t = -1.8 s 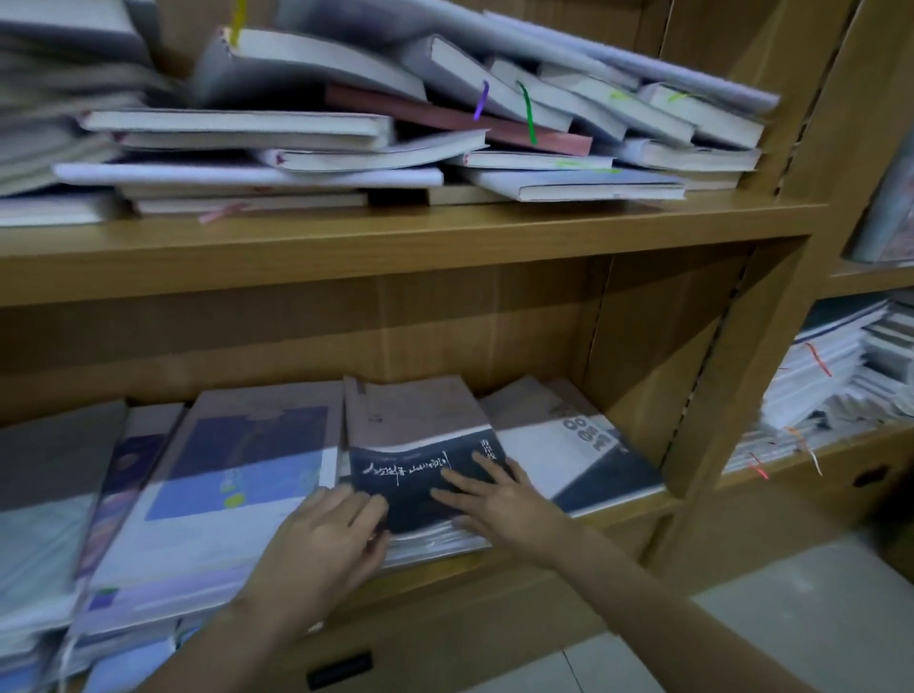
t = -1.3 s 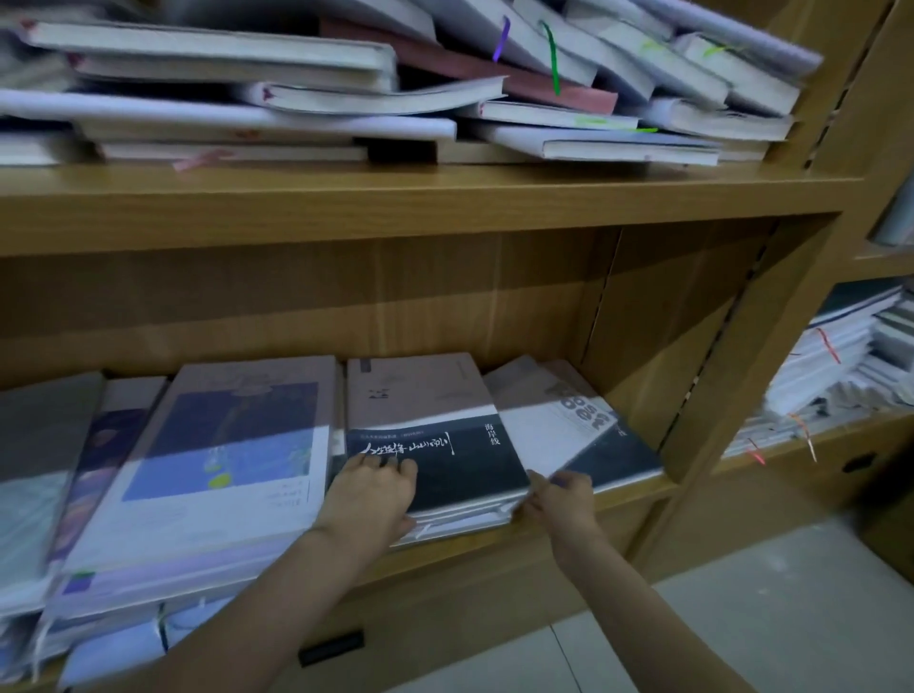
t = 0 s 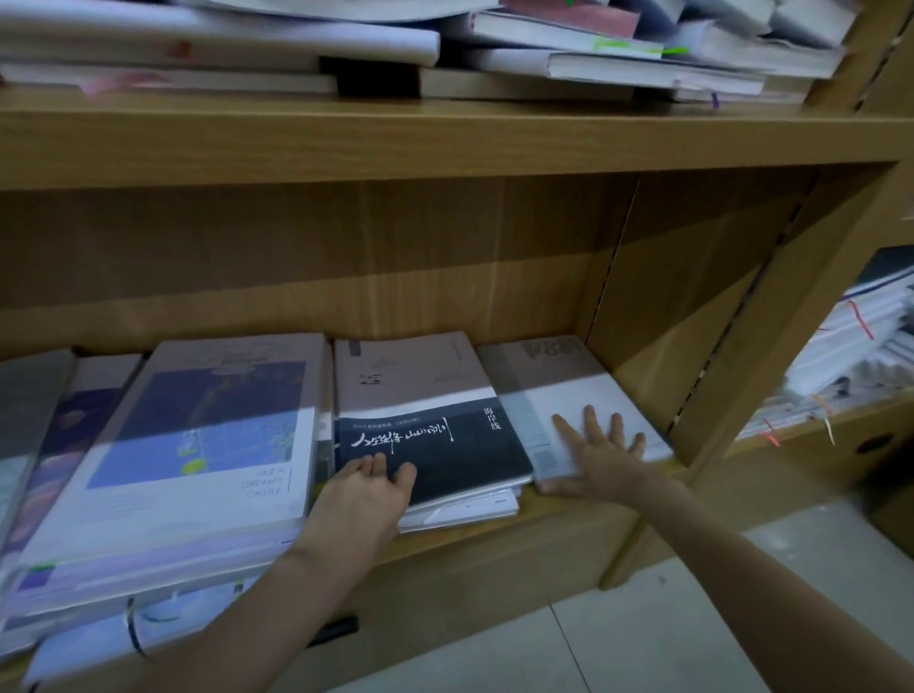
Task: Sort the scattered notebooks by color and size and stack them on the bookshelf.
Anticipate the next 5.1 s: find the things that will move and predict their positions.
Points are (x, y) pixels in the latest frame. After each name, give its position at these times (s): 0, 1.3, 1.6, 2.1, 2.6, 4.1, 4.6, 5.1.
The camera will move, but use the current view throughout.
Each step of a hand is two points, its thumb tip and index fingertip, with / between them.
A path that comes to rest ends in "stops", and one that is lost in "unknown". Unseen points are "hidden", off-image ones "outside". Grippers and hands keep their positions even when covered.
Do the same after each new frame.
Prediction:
dark teal and white notebooks: (426, 417) (421, 426) (473, 439) (521, 401) (579, 413) (579, 413) hidden hidden
white and lilac notebooks with blue cover picture: (193, 446) (193, 446) (193, 446) (193, 446) (193, 446) (432, 404) (551, 399) (564, 399)
left hand: (349, 602)/(376, 518) (352, 538)/(384, 450) (403, 545)/(431, 452) (494, 465)/(484, 450) (447, 494)/(482, 449) (380, 469)/(345, 427) (474, 475)/(500, 441) (452, 492)/(487, 428)
right hand: (535, 486)/(556, 411) (515, 442)/(515, 425) (571, 464)/(568, 443) (610, 418)/(598, 375) (515, 478)/(514, 429) (504, 424)/(517, 374) (568, 413)/(597, 370) (551, 481)/(538, 406)

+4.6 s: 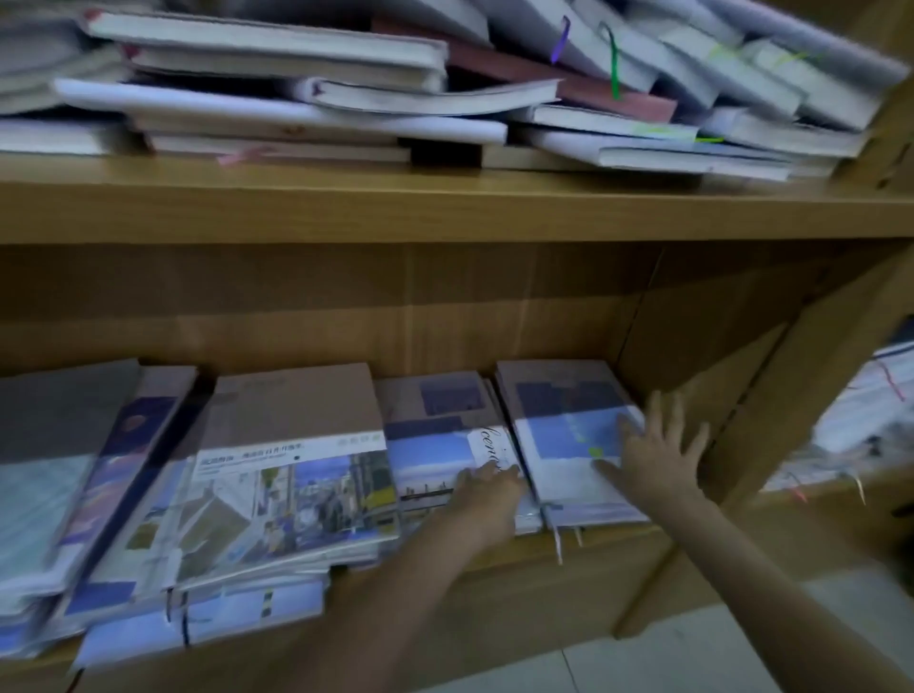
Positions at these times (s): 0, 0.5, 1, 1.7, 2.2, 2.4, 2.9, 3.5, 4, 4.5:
white and lilac notebooks with blue cover picture: (574, 436) (586, 437) (600, 429) stops
large lavender notebook: (814, 43) (814, 43) (814, 43) (814, 43) (814, 43) (814, 43) (814, 43) (701, 14) outside hidden
left hand: (495, 505)/(522, 473) (473, 521)/(510, 460) (486, 519)/(497, 467) (438, 494)/(454, 468) (415, 488)/(432, 461) (407, 457)/(435, 419) (455, 127)/(513, 44) outside outside unknown
right hand: (590, 451)/(620, 411) (570, 518)/(561, 442) (588, 519)/(580, 443) (580, 493)/(550, 453) (625, 467)/(613, 378) (633, 437)/(617, 346) (735, 45)/outside (635, 44)/outside outside unknown

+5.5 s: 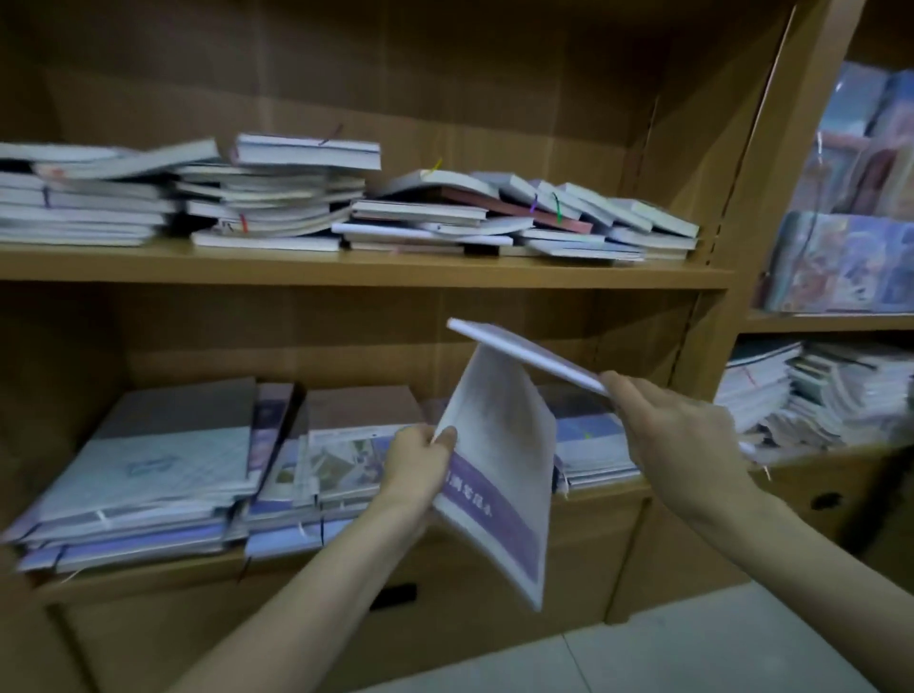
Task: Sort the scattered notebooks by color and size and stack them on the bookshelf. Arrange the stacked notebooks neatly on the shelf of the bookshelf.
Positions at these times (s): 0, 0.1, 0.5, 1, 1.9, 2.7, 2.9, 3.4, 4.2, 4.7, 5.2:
white notebook with purple band: (500, 464) (488, 425) (381, 402) (382, 439) hidden hidden hidden hidden hidden hidden hidden
large lavender notebook: (557, 369) (512, 355) (405, 464) (453, 453) (450, 464) (505, 411) (576, 394) (572, 420) (567, 378) stops
small pale notebook with lime ribbon: (657, 216) (657, 216) (657, 216) (657, 216) (657, 216) (657, 216) (657, 216) (657, 216) (657, 216) (641, 203) (639, 205)
left hand: (449, 426)/(463, 453) (425, 399)/(443, 415) (350, 457)/(345, 449) (371, 476)/(361, 455) (400, 420)/(402, 433) (473, 410)/(471, 408) (542, 419)/(540, 415) (523, 421)/(537, 393) (488, 216)/(468, 227) (563, 198)/(576, 153) (585, 204)/(589, 178)
right hand: (636, 405)/(616, 383) (578, 406)/(562, 379) (389, 489)/(367, 463) (466, 515)/(431, 456) (499, 472)/(511, 446) (539, 440)/(550, 416) (618, 416)/(634, 392) (616, 425)/(614, 389) (578, 217)/(586, 177) (651, 243)/(655, 181) (653, 241)/(652, 208)

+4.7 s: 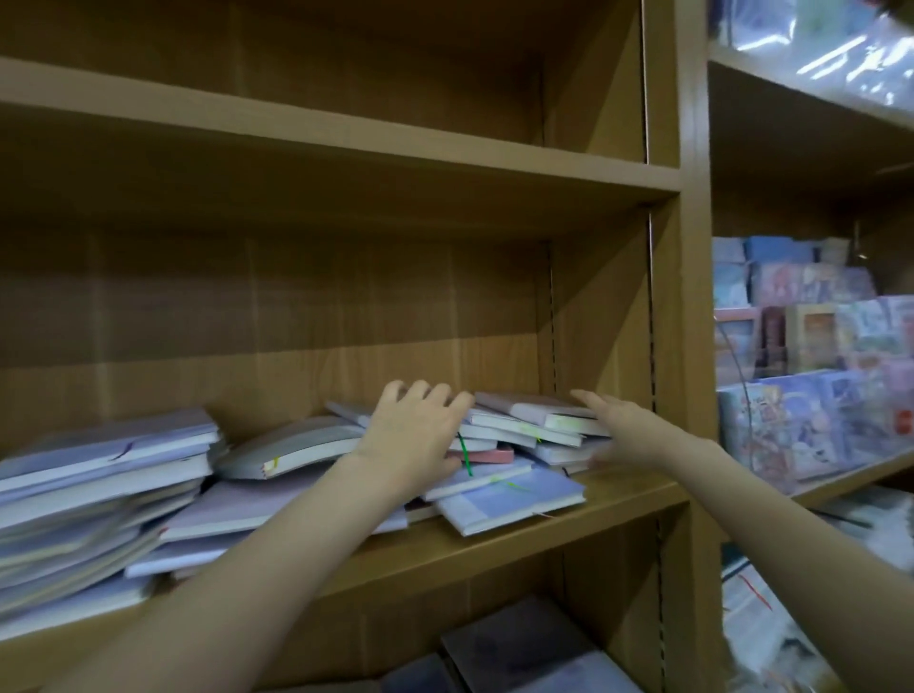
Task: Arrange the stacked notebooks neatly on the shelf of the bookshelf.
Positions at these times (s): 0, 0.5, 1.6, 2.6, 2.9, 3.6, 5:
small pale notebook with lime ribbon: (560, 412) (558, 412) (525, 416) (557, 420) (557, 420) hidden hidden
small pale notebook with lime ribbon: (517, 424) (530, 428) (466, 427) (377, 412) (396, 404) (501, 414) (536, 431)
small blue notebook with green ribbon: (488, 433) hidden (426, 452) (329, 433) (347, 422) (401, 424) (546, 412)
small grey notebook with purple ribbon: (354, 414) (354, 414) (287, 417) (329, 450) (333, 448) (343, 442) (313, 426)
grey notebook with yellow ribbon: (293, 447) (293, 447) hidden (327, 462) (340, 457) (352, 451) (326, 439)
bunch of pale pink and lilac notebooks: (250, 504) (250, 504) (250, 504) (250, 504) (250, 504) (250, 504) (323, 473)
left hand: (464, 443)/(470, 387) (497, 427)/(495, 396) (413, 462)/(434, 406) (317, 472)/(304, 403) (331, 460)/(295, 430) (350, 445)/(355, 381) (339, 487)/(340, 440)
right hand: (584, 460)/(568, 386) (585, 452)/(573, 410) (560, 443)/(538, 411) (399, 460)/(391, 402) (462, 412)/(421, 384) (504, 458)/(493, 387) (510, 484)/(454, 449)

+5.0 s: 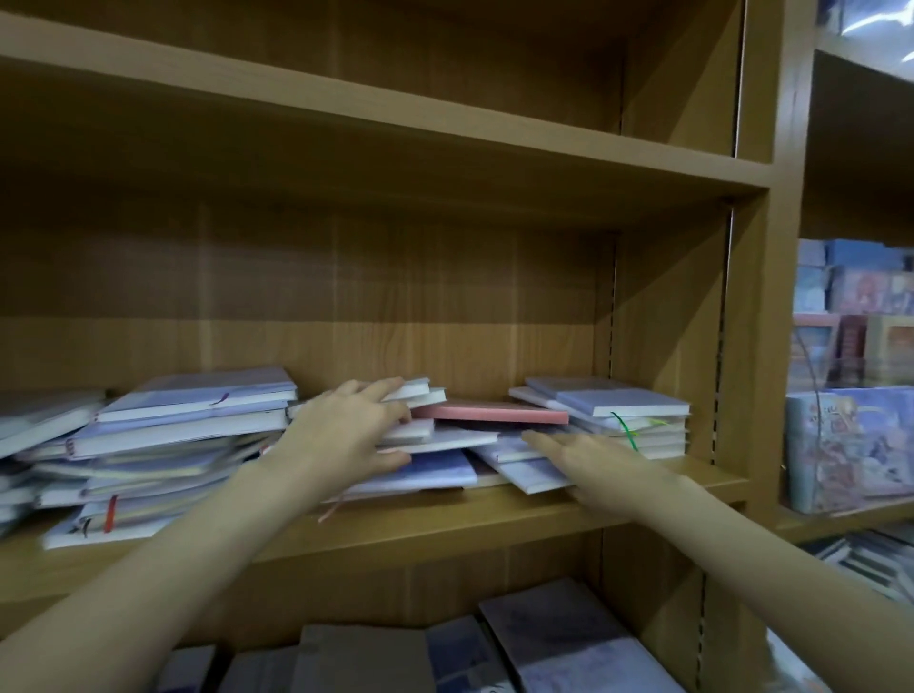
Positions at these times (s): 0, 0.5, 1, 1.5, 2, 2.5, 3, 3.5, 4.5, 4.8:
small grey notebook with purple ribbon: (397, 390) (391, 389) (367, 401) (376, 400) (372, 350) (379, 385) (381, 403) (331, 411) (424, 402) (385, 405)
grey notebook with yellow ribbon: (411, 402) (403, 401) (374, 418) (389, 415) (382, 364) (390, 397) (396, 429) (355, 439) (439, 426) (451, 425)
large periwinkle blue notebook: (407, 473) (407, 473) (407, 473) (371, 488) (353, 467) (462, 503) (574, 390) stops
bunch of pale pink and lilac notebooks: (407, 432) (389, 432) (370, 452) (379, 449) (372, 391) (373, 432) (391, 463) (350, 465) stops
left hand: (419, 446)/(419, 405) (383, 446)/(390, 409) (311, 508)/(327, 435) (345, 483)/(359, 433) (348, 389)/(354, 359) (347, 437)/(345, 404) (362, 455)/(370, 433) (254, 474)/(269, 435) (141, 431)/(139, 394) (46, 477)/(43, 387)
right hand: (571, 463)/(517, 425) (581, 436)/(530, 401) (574, 449)/(550, 432) (476, 511)/(460, 470) (451, 473)/(448, 476) (609, 463)/(578, 450) (621, 399)/(597, 373) (384, 434)/(359, 397) (425, 423)/(441, 407) (253, 432)/(261, 378)

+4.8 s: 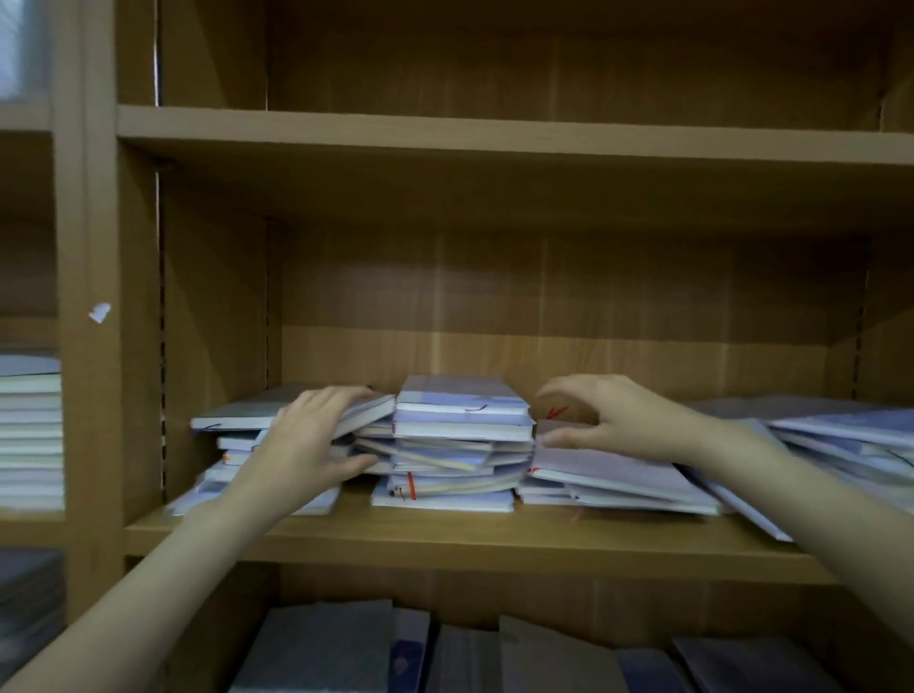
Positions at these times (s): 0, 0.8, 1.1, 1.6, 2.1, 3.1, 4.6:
grey notebook with yellow ribbon: (683, 446) (722, 448) stops
bunch of pale pink and lilac notebooks: (614, 474) (614, 474) (597, 464) (633, 418) (595, 459) (639, 445) (608, 459)
blue and white notebooks with dark purple ribbon: (461, 403) (462, 401) (484, 407) (474, 401) stops
left hand: (383, 451)/(378, 383) (419, 408)/(454, 383) (442, 389)/(460, 377) (488, 456)/(490, 408) (516, 501)/(530, 456) (544, 478)/(556, 469) (559, 440)/(544, 436)
right hand: (534, 434)/(523, 387) (498, 432)/(499, 420) (602, 504)/(587, 451) (668, 429)/(670, 397) (638, 485)/(621, 440) (669, 486)/(678, 445) (656, 487)/(637, 451)

